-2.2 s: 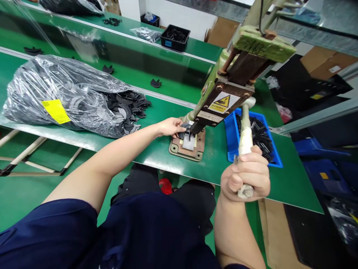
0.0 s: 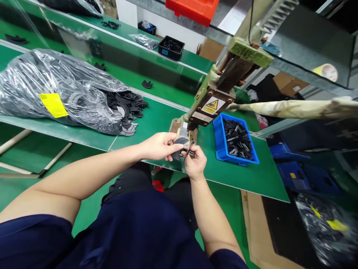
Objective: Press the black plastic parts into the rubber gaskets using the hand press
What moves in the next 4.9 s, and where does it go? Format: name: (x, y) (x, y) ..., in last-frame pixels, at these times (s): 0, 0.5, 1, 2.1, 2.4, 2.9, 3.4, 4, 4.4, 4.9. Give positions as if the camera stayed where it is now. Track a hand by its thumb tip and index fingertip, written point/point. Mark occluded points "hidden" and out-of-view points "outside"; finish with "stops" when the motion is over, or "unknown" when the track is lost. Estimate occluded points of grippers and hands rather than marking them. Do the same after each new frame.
curved black rubber gasket assembly: (184, 146) (187, 150) (188, 148) (177, 88) stops
slim black plastic part: hidden hidden hidden hidden hidden (254, 153) (247, 149) (198, 163) (187, 163) (183, 133)
left hand: (187, 147)/(180, 148) (189, 148)/(179, 150) (187, 154)/(182, 142) (176, 92)/(172, 95) (174, 92)/(171, 92) (170, 120)/(170, 116) (173, 131)/(169, 128) (181, 160)/(184, 150) (183, 163)/(182, 162) (183, 135)/(179, 133)
right hand: (182, 152)/(184, 149) (185, 156)/(185, 152) (184, 159)/(183, 157) (210, 177)/(210, 173) (214, 183)/(213, 179) (249, 151)/(252, 150) (244, 148)/(248, 149) (195, 166)/(201, 156) (187, 168)/(192, 157) (242, 146)/(258, 133)

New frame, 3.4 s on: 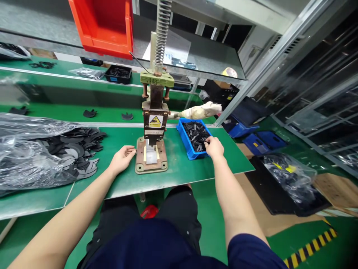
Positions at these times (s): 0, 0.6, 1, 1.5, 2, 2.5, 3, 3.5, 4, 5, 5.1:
tape-wrapped press lever: (197, 112) (197, 112) (197, 112) (197, 112) (199, 117) (180, 142) stops
slim black plastic part: (206, 141) (165, 173) (154, 178) (145, 150) (150, 146) stops
curved black rubber gasket: hidden hidden hidden hidden hidden hidden hidden (90, 138) (115, 147) (146, 148) (147, 148)
left hand: (137, 151)/(134, 148) (148, 177)/(148, 167) (150, 180)/(150, 179) (145, 152)/(142, 150) (147, 149)/(150, 149) (148, 150)/(150, 149) (93, 147)/(90, 142) (89, 145)/(93, 139) (118, 144)/(116, 144) (152, 143)/(145, 146) (152, 143)/(145, 146)
right hand: (204, 141)/(208, 140) (164, 177)/(165, 166) (157, 182)/(156, 171) (186, 145)/(192, 131) (188, 116)/(190, 117) (175, 161)/(177, 164) (176, 163)/(174, 163) stops

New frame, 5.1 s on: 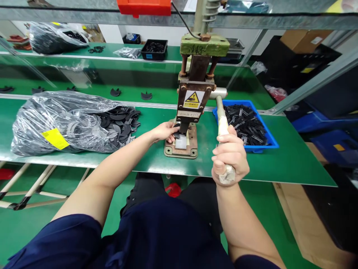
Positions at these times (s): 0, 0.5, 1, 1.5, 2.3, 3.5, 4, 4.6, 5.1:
tape-wrapped press lever: (224, 130) (224, 131) (222, 129) (222, 129) (221, 130) (221, 129) (220, 130) (224, 127) (279, 80)
slim black plastic part: (181, 134) (181, 134) (181, 134) (181, 134) (181, 134) (181, 134) (181, 134) (180, 133) (173, 142)
curved black rubber gasket: (177, 134) (177, 134) (180, 135) (180, 135) (180, 135) (180, 135) (180, 135) (179, 133) (174, 143)
curved black rubber gasket: hidden hidden hidden (137, 112) (164, 135) (173, 127) (174, 128) (174, 132) (166, 141)
left hand: (184, 129)/(176, 132) (183, 132)/(180, 132) (161, 127)/(160, 128) (137, 117)/(139, 109) (164, 134)/(164, 134) (177, 131)/(173, 132) (178, 131)/(173, 133) (179, 132)/(173, 135) (170, 140)/(163, 144)
right hand: (216, 160)/(213, 160) (217, 161)/(213, 160) (215, 158)/(215, 159) (216, 157)/(215, 159) (214, 157)/(215, 159) (215, 157)/(215, 159) (215, 158)/(214, 160) (222, 151)/(227, 143) (194, 144)/(201, 132)

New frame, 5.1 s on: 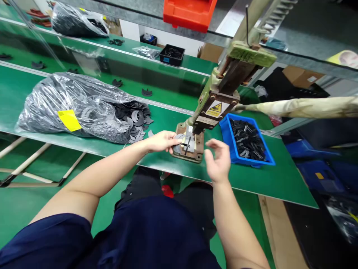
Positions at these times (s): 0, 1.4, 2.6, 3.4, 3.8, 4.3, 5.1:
slim black plastic part: (186, 144) (196, 161) hidden (180, 101) stops
curved black rubber gasket: (187, 145) (192, 157) hidden hidden hidden hidden hidden
curved black rubber gasket: (180, 142) (190, 157) hidden hidden hidden hidden hidden
slim black plastic part: hidden hidden hidden hidden (265, 153) (267, 150) (195, 168)
left hand: (185, 142)/(176, 145) (194, 162)/(180, 164) unknown
right hand: (209, 150)/(216, 140) (191, 169)/(190, 165) (206, 165)/(206, 161) (264, 158)/(266, 155) (260, 151)/(267, 151) (265, 148)/(268, 149) (201, 167)/(197, 168)

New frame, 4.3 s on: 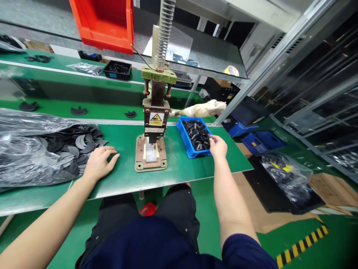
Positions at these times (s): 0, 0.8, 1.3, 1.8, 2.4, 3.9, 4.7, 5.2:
tape-wrapped press lever: (200, 111) (200, 111) (201, 108) (181, 137) (178, 139) (180, 141) (180, 139) (178, 138)
slim black plastic part: (211, 137) (156, 174) (146, 146) (150, 146) stops
curved black rubber gasket: hidden hidden hidden hidden (105, 147) (146, 146) (149, 147) (149, 147)
left hand: (118, 156)/(116, 154) (150, 181)/(152, 174) (140, 147)/(141, 147) (145, 148)/(148, 147) (107, 150)/(111, 142) (153, 143)/(147, 145) (140, 159)/(140, 161) (102, 168)/(96, 163)
right hand: (209, 137)/(211, 137) (160, 171)/(159, 173) (205, 122)/(203, 104) (183, 155)/(181, 152) (178, 165)/(173, 162) (178, 165)/(176, 163) stops

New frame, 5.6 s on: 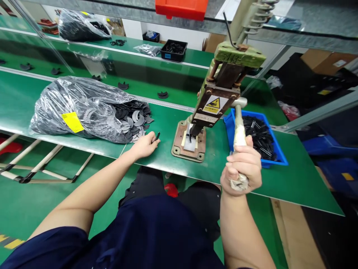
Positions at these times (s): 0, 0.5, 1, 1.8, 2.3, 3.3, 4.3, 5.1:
tape-wrapped press lever: (240, 138) (239, 139) (238, 140) (237, 137) (237, 138) (301, 97) (329, 97) (329, 97)
slim black plastic part: (191, 136) (191, 136) (191, 136) (191, 136) (191, 136) (188, 136) (190, 159) (171, 125)
curved black rubber gasket: (190, 137) (190, 137) (190, 137) (190, 137) (190, 137) (187, 135) (189, 158) (171, 125)
curved black rubber gasket: (157, 137) (180, 129) (185, 130) (186, 130) (185, 130) (178, 135) (181, 156) (167, 121)
left hand: (160, 142)/(154, 143) (185, 132)/(178, 130) (188, 133)/(182, 133) (188, 133)/(182, 134) (189, 135)/(183, 135) (186, 132)/(179, 137) (187, 152)/(179, 153) (172, 121)/(167, 125)
right hand: (229, 168)/(228, 167) (231, 168)/(227, 166) (231, 168)/(228, 167) (232, 168)/(228, 168) (233, 167)/(229, 169) (221, 138)/(226, 131) (189, 164)/(190, 160) (205, 165)/(205, 160)

